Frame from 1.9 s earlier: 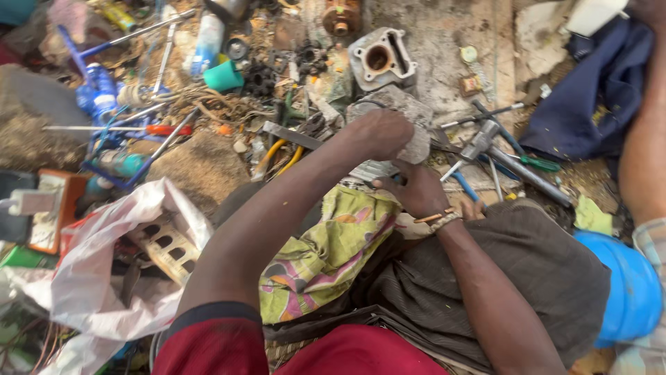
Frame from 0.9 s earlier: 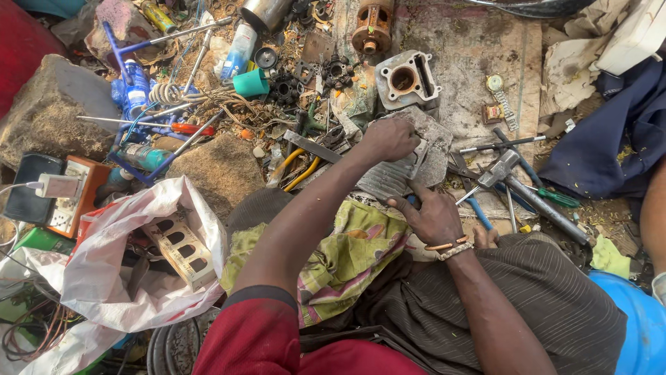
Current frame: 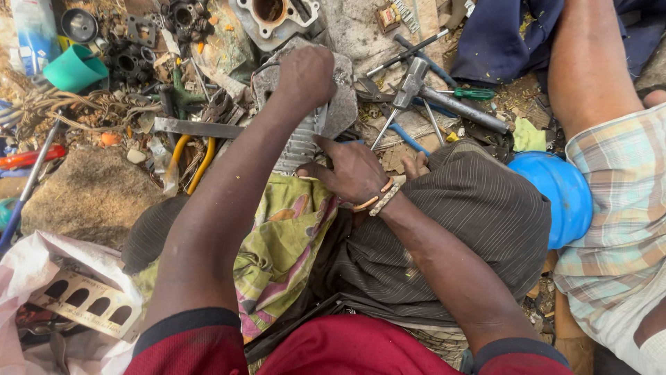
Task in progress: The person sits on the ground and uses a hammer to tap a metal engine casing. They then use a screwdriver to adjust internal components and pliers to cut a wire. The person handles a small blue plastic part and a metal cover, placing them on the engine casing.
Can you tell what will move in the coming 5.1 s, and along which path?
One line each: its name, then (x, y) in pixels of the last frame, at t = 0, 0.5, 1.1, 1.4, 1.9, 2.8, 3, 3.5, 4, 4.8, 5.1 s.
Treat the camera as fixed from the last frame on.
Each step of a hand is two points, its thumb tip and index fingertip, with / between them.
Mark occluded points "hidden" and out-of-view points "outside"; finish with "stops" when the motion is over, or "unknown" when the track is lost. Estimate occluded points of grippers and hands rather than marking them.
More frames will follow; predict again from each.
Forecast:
left hand: (328, 76)/(320, 70) (325, 116)/(312, 121) (313, 81)/(303, 81) (298, 108)/(287, 115) (310, 79)/(307, 74) (315, 111)/(321, 91) (311, 100)/(310, 90) (305, 98)/(292, 85) (326, 83)/(308, 95) (322, 98)/(305, 100) (321, 108)/(308, 102)
right hand: (300, 172)/(314, 139) (297, 176)/(314, 153) (295, 174)/(314, 143) (299, 175)/(317, 148) (295, 175)/(312, 143) (292, 175)/(315, 155) (295, 176)/(312, 148) stops

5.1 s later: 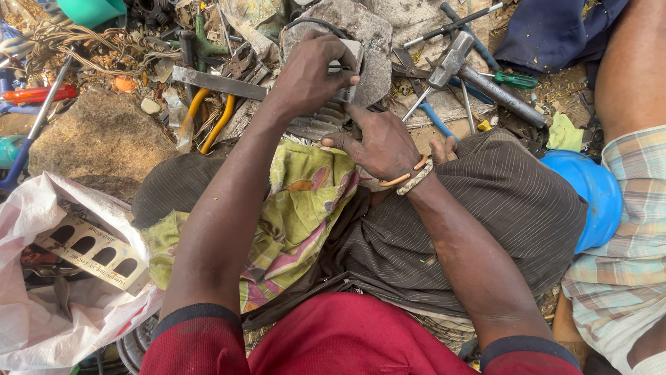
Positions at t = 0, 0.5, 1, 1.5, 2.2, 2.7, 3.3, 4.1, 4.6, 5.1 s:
finned grey metal casing: (333, 92) (319, 97) stops
silver tubular socket wrench: hidden hidden hidden hidden (396, 330) outside outside hidden hidden hidden
green patterned rag: (281, 219) (281, 219) (281, 219) (274, 219) (212, 289) outside (152, 366) (163, 328) (169, 303) (169, 303)
dark pinstriped cloth: (406, 229) (406, 229) (406, 229) (406, 229) (406, 229) (406, 229) (406, 229) (406, 229) (379, 253) (363, 254)
left hand: (360, 76)/(346, 67) (342, 114)/(347, 108) (295, 192)/(297, 189) (180, 328)/(189, 315) outside/(148, 356) outside (321, 286)/(289, 273) unknown
right hand: (324, 145)/(343, 115) (342, 130)/(340, 120) (344, 179)/(347, 166) (320, 225)/(328, 209) (338, 229)/(356, 209) (432, 303)/(478, 288) outside (522, 283)/(562, 288) (436, 248)/(452, 237) (392, 185)/(406, 176)

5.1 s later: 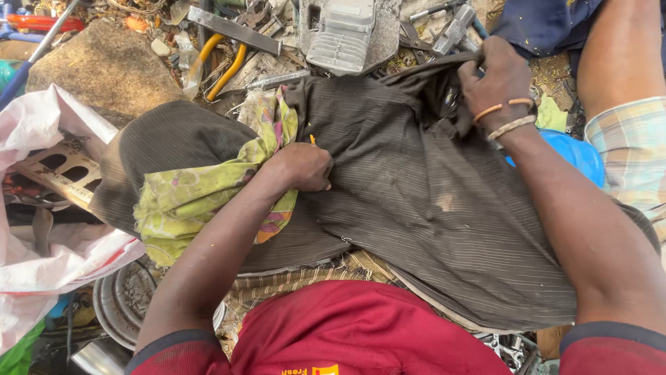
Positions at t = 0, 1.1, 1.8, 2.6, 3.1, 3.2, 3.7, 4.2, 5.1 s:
finned grey metal casing: (342, 31) (342, 31) (342, 31) (337, 31) (331, 40) (329, 39) (329, 41) (333, 43) (329, 49)
dark pinstriped cloth: (401, 182) (397, 186) (392, 179) (359, 163) stops
left hand: (331, 185)/(322, 175) (304, 118)/(307, 112) outside (328, 28)/(306, 33) (325, 50)/(318, 49) (323, 51)/(318, 46) (312, 11)/(318, 17) (324, 13)/(325, 15) (324, 18)/(328, 4)
right hand: (456, 76)/(467, 70) (405, 110)/(411, 98) (410, 85)/(421, 79) (347, 19)/outside (331, 37)/(326, 28) (334, 29)/(334, 25) (325, 12)/(332, 8) (325, 14)/(332, 11) (316, 22)/(321, 18)

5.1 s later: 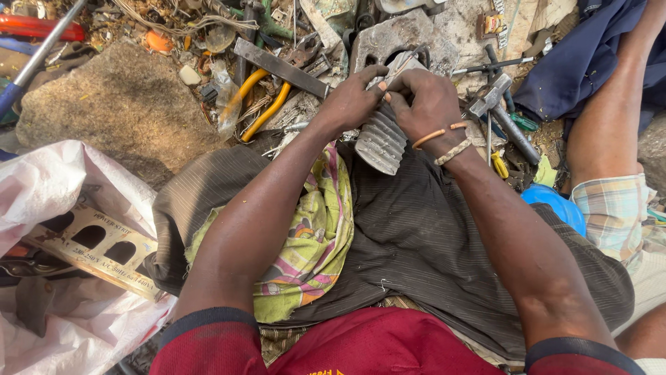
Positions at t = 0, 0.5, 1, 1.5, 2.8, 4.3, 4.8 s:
silver tubular socket wrench: hidden hidden hidden hidden (430, 72) (465, 121) (434, 139)
left hand: (386, 85)/(386, 65) (376, 105)/(373, 87) (386, 108)/(379, 87) (385, 103)/(379, 91) (382, 98)/(377, 88) stops
right hand: (388, 97)/(392, 93) (418, 65)/(406, 47) (449, 79)/(450, 81) (465, 158)/(470, 158) (434, 95)/(448, 74) (459, 123)/(467, 111) (432, 147)/(457, 145)

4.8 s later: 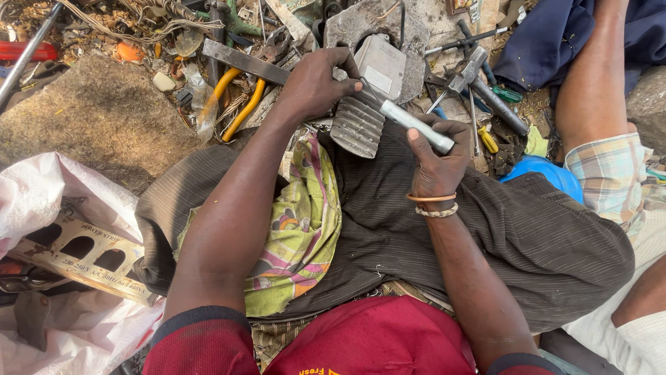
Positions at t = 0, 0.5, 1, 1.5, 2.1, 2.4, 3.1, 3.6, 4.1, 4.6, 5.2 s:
finned grey metal casing: (367, 97) (369, 96) (367, 97) (372, 95) (371, 95) (365, 106) (381, 92) (378, 99) (384, 87) (383, 93) (383, 85)
silver tubular socket wrench: (416, 125) (393, 107) (381, 90) (375, 82) (378, 51) (363, 63) (375, 88) (390, 67) (367, 102) (414, 70) (381, 117)
left hand: (360, 89)/(351, 79) (359, 86)/(351, 79) (356, 84)/(360, 64) (378, 132)/(346, 83) (373, 133)/(342, 71) (365, 138)/(343, 72) (374, 129)/(353, 83) (377, 131)/(350, 80) (374, 116)/(358, 77) (392, 114)/(361, 73) (382, 109)/(360, 73)
right hand: (414, 132)/(439, 127) (386, 115)/(403, 106) (384, 99)/(385, 81) (382, 76)/(386, 80) outside outside (362, 146)/(357, 128) (389, 27)/(391, 18) (343, 144)/(356, 135) (430, 58)/(433, 48) (369, 118)/(374, 101)

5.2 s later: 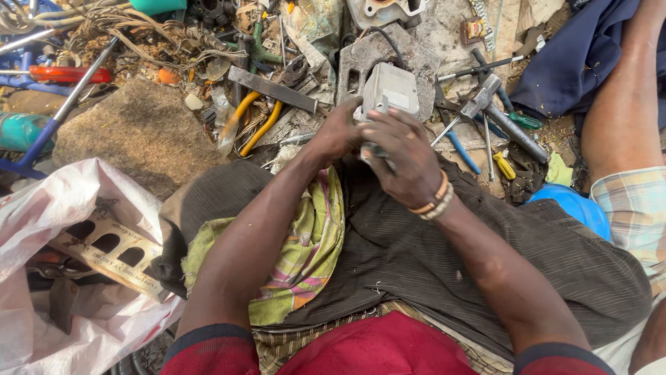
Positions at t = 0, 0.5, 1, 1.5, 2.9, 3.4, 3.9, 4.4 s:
finned grey metal casing: (390, 109) (387, 117) (384, 115) (377, 115) stops
silver tubular socket wrench: (377, 141) (472, 103) (447, 144) (437, 141) (427, 136) stops
left hand: (385, 132)/(368, 98) (383, 118)/(365, 88) (386, 81)/(370, 84) (376, 90)/(365, 91) (413, 86)/(373, 84) (359, 79)/(343, 92) (409, 83)/(378, 80) (346, 70)/(334, 87)
right hand: (363, 142)/(366, 126) (504, 85)/(500, 73) (461, 151)/(466, 131) (455, 154)/(458, 134) (441, 157)/(445, 138) (440, 155)/(442, 134) (438, 155)/(441, 137) (437, 155)/(440, 141)

